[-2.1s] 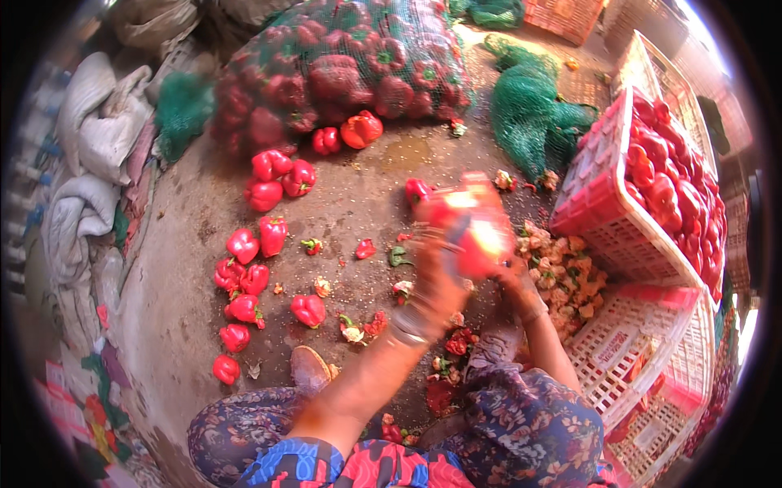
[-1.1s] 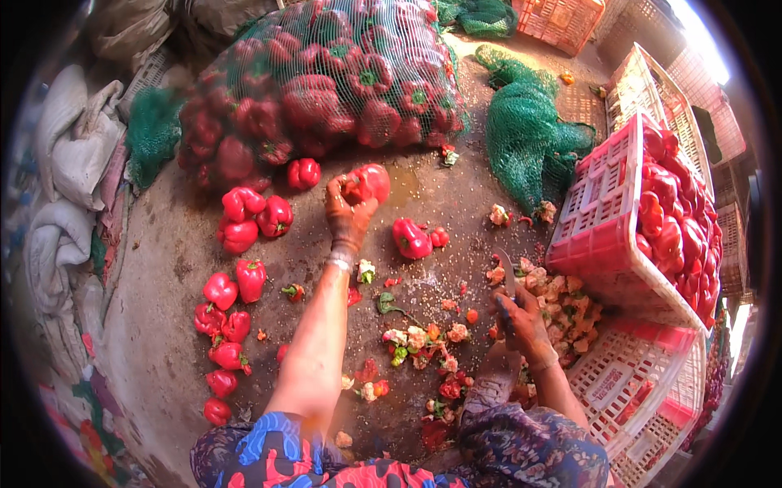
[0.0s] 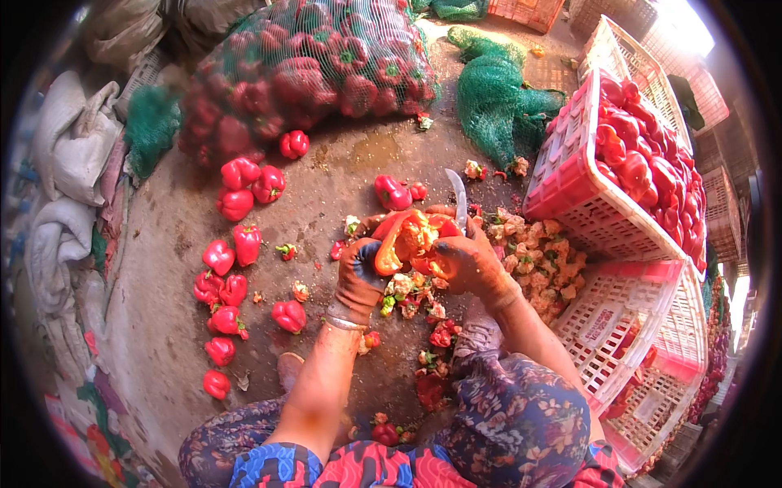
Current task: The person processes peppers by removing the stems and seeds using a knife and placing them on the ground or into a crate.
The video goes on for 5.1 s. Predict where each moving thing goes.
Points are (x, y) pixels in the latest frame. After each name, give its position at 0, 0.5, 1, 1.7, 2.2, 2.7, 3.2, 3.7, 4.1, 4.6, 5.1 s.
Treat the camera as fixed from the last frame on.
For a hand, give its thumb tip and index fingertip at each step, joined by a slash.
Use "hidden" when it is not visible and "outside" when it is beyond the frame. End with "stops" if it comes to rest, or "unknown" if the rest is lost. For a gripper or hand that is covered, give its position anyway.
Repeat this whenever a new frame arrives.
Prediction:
curved knife: (459, 199) (442, 228) (426, 238) (496, 200) (443, 213) (486, 224) (473, 222) (448, 209) (410, 232) (437, 199) (462, 200)
orange-red bell pepper: (412, 240) (423, 249) (426, 258) (426, 261) (684, 365) hidden hidden hidden hidden hidden hidden
red bell pepper: (268, 184) (268, 184) (268, 184) (268, 184) (268, 184) (271, 180) (321, 189) (413, 234) (384, 232) (396, 251) (419, 246)
left hand: (397, 260)/(394, 245) (408, 260)/(413, 248) (407, 257)/(412, 248) (376, 249)/(383, 239) (621, 318)/(645, 244) (280, 193)/(269, 164) (312, 193)/(304, 174) (425, 248)/(393, 203) (388, 242)/(358, 203) (384, 235)/(388, 217) (393, 218)/(397, 213)
right hand: (436, 245)/(429, 211) (435, 238)/(445, 217) (431, 245)/(434, 219) (474, 215)/(474, 212) (440, 236)/(435, 233) (479, 240)/(479, 241) (462, 237)/(459, 238) (434, 232)/(431, 217) (420, 255)/(430, 254) (413, 244)/(405, 215) (428, 241)/(422, 216)

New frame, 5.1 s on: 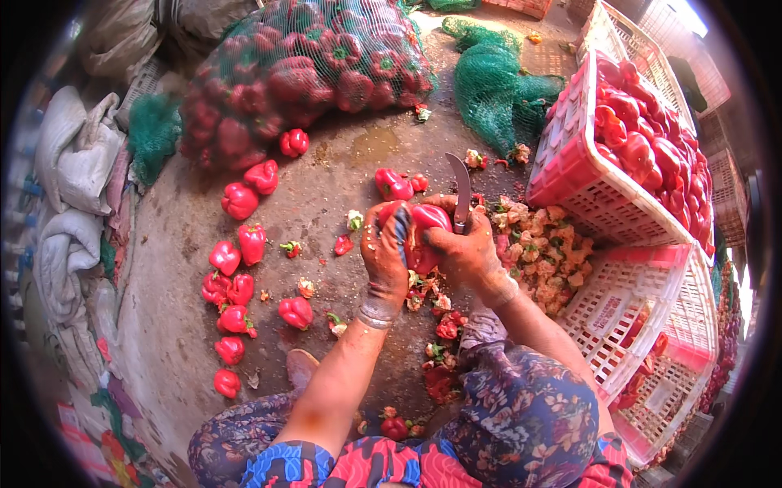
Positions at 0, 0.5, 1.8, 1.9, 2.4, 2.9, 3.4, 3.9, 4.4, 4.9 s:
curved knife: (462, 189) (617, 167) hidden hidden (449, 234) (457, 223) (464, 235) (488, 192) (592, 196) (473, 193)
red bell pepper: (419, 237) (387, 221) (588, 201) (648, 227) hidden hidden hidden hidden hidden hidden
red bell pepper: (240, 200) (240, 200) (240, 200) (240, 200) (240, 200) (240, 200) (240, 200) (240, 200) (244, 206) (256, 208)
left hand: (393, 210)/(398, 205) (354, 212)/(385, 196) (490, 218)/(507, 191) (538, 240)/(556, 204) (420, 252)/(420, 253) (433, 238)/(430, 239) (427, 228)/(429, 225) (379, 213)/(379, 205) (237, 186)/(228, 188) (268, 203)/(246, 191)
right hand: (429, 232)/(423, 207) (567, 185)/(513, 165) (467, 260)/(464, 249) (471, 264)/(467, 248) (432, 262)/(440, 246) (440, 248)/(440, 234) (454, 247)/(454, 244) (483, 220)/(477, 213) (591, 183)/(574, 177) (471, 215)/(462, 224)

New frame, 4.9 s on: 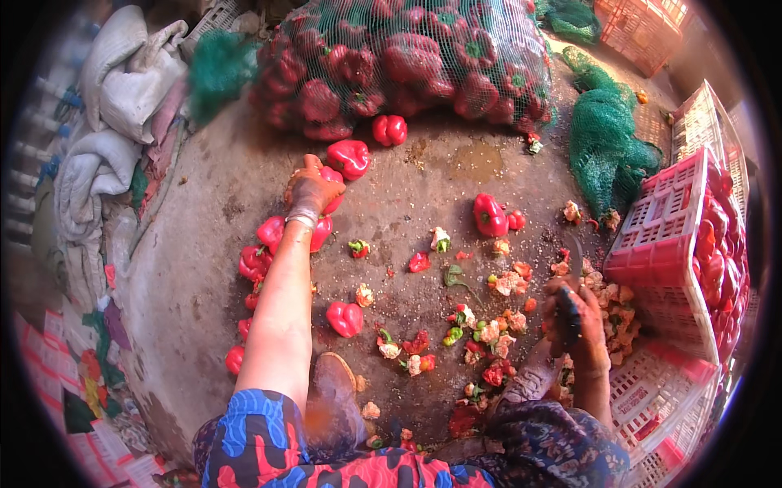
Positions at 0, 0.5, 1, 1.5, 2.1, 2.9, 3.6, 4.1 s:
curved knife: (577, 260) (516, 266) (558, 247) (562, 253) (592, 294) (519, 293) (531, 300) (523, 280)
red bell pepper: (325, 190) (487, 264) (508, 259) (517, 292) (450, 249) (515, 299) (510, 305) (504, 301)
left hand: (339, 188)/(316, 167) (486, 277)/(466, 231) (493, 269)/(462, 220) (514, 290)/(512, 279) (424, 225)/(449, 218) (525, 309)/(530, 269) (511, 313)/(526, 297) (507, 308)/(515, 276)
right hand: (569, 283)/(554, 286) (507, 293)/(504, 288) (533, 289)/(537, 244) (532, 302)/(531, 251) (548, 334)/(559, 283) (518, 324)/(527, 272) (518, 317)/(526, 286) (517, 291)/(525, 277)

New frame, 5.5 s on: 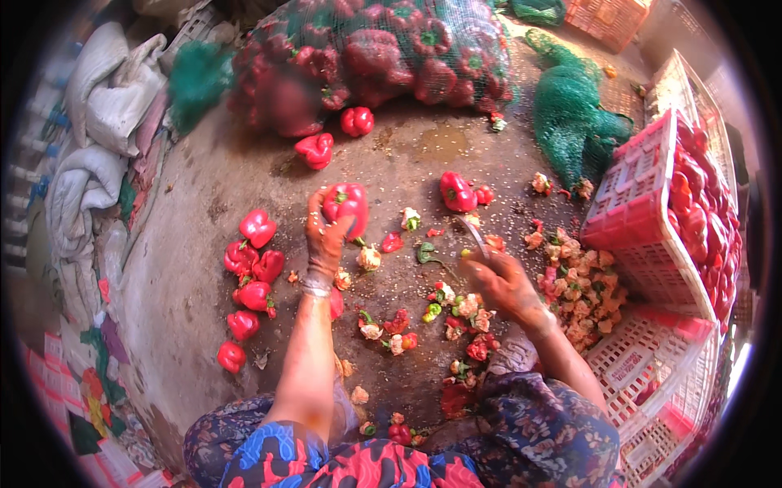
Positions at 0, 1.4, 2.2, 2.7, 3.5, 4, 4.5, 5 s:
curved knife: (475, 238) (523, 230) (508, 252) (499, 264) (517, 246) (526, 237) (543, 244) (557, 250)
red bell pepper: (346, 210) (487, 257) (483, 253) (472, 275) (481, 288) (476, 280) (587, 276) hidden
left hand: (353, 217)/(333, 188) (448, 223)/(469, 217) (476, 233)/(473, 214) (472, 253)/(465, 229) (475, 256)/(483, 252) (459, 239)/(472, 244) (572, 225)/(582, 218) (337, 128)/(316, 128)
right hand: (475, 266)/(468, 266) (488, 266)/(490, 234) (533, 250)/(540, 211) (485, 264)/(489, 246) (523, 239)/(527, 228) (500, 266)/(495, 261) (502, 262)/(499, 260) (541, 265)/(534, 263)

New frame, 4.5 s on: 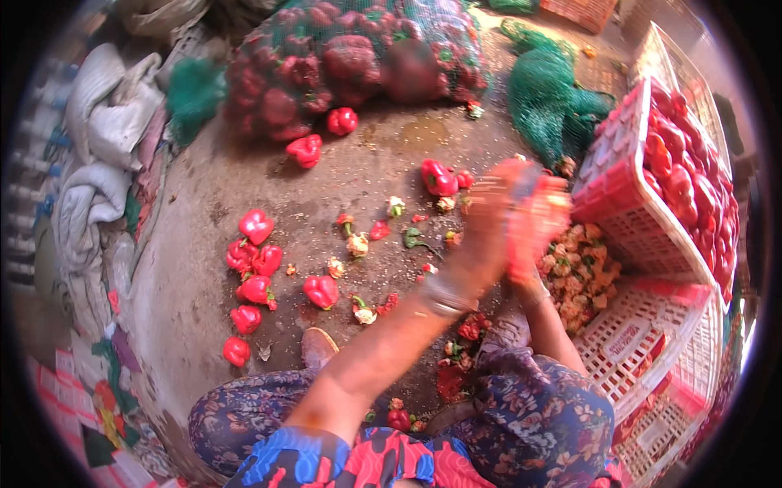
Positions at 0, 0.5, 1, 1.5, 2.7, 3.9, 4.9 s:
curved knife: (523, 220) (540, 226) (506, 217) (505, 197) (501, 204) (646, 238) (482, 219)
red bell pepper: (304, 150) (302, 137) (351, 157) (479, 210) (429, 207) (445, 226) (452, 246)
left hand: (528, 186)/(543, 182) (324, 129)/(305, 131) (363, 167)/(344, 136) (484, 243)/(464, 167) (421, 213)/(402, 191) (420, 201)/(429, 188) (436, 200)/(444, 205)
right hand: (486, 241)/(483, 240) (525, 242)/(519, 241) (494, 236)/(489, 237) (498, 225)/(478, 223) (470, 233)/(469, 231) (633, 230)/(607, 213) (473, 248)/(473, 216)

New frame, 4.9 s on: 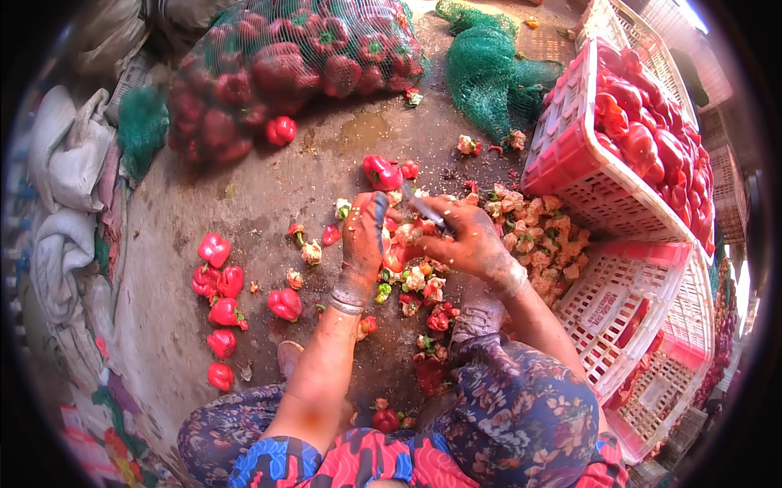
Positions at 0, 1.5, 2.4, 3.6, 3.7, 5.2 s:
curved knife: (426, 211) (502, 193) (420, 189) (440, 192) hidden (429, 222)
red bell pepper: (281, 131) (281, 131) (375, 168) (378, 212) (387, 206) (409, 257)
left hand: (377, 198)/(388, 201) (362, 147)/(348, 130) (387, 187)/(365, 151) (353, 193)/(385, 176) (397, 199)/(400, 179) (422, 249)/(428, 235)
right hand: (421, 242)/(418, 208) (476, 207)/(473, 202) (407, 216)/(404, 225) (409, 238)/(411, 211) (413, 230)/(416, 202) (419, 227)/(426, 220)

